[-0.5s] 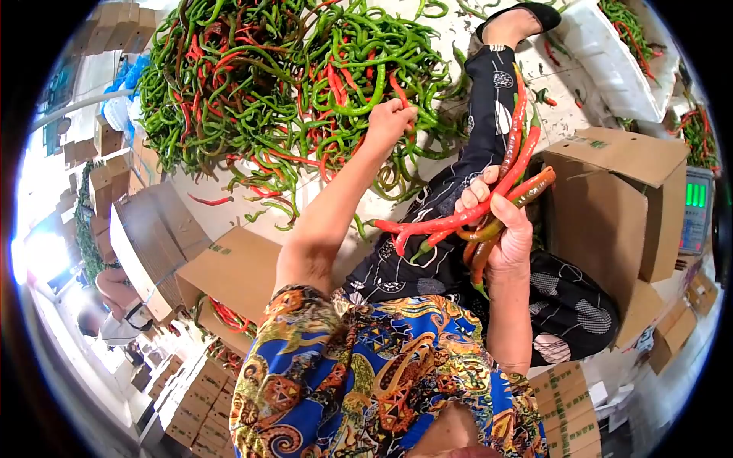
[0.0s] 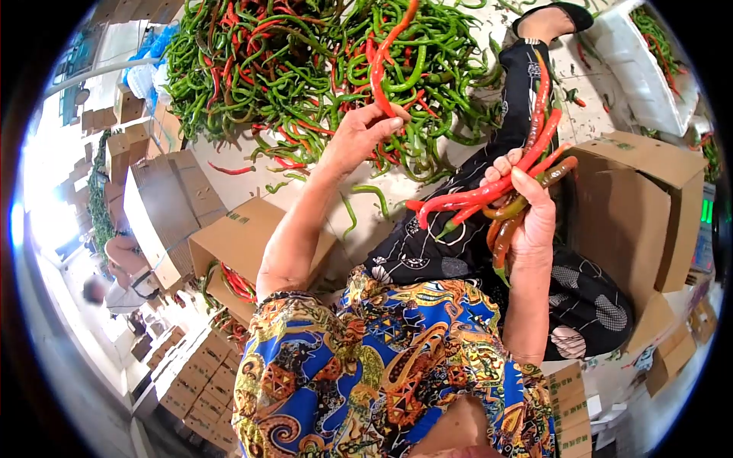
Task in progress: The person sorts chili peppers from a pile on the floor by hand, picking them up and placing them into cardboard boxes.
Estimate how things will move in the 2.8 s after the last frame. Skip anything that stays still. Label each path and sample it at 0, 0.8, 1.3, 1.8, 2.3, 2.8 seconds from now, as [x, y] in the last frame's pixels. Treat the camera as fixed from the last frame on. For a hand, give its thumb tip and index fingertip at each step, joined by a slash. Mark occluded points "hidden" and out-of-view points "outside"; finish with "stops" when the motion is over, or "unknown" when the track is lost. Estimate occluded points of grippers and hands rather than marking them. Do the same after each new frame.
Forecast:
bunch of red and brownish chili peppers: [512, 183] [514, 169] [510, 162] [516, 154] [543, 134] [482, 114]
long red chili pepper: [379, 63] [507, 107] hidden hidden hidden hidden
left hand: [398, 122]/[404, 118] [415, 164]/[422, 137] [351, 147]/[362, 122] [351, 161]/[364, 141] [523, 207]/[485, 98] [504, 177]/[493, 112]
right hand: [518, 173]/[514, 157] [520, 154]/[520, 138] [530, 140]/[518, 113] [556, 120]/[539, 111] [496, 139]/[529, 112] [462, 150]/[491, 86]

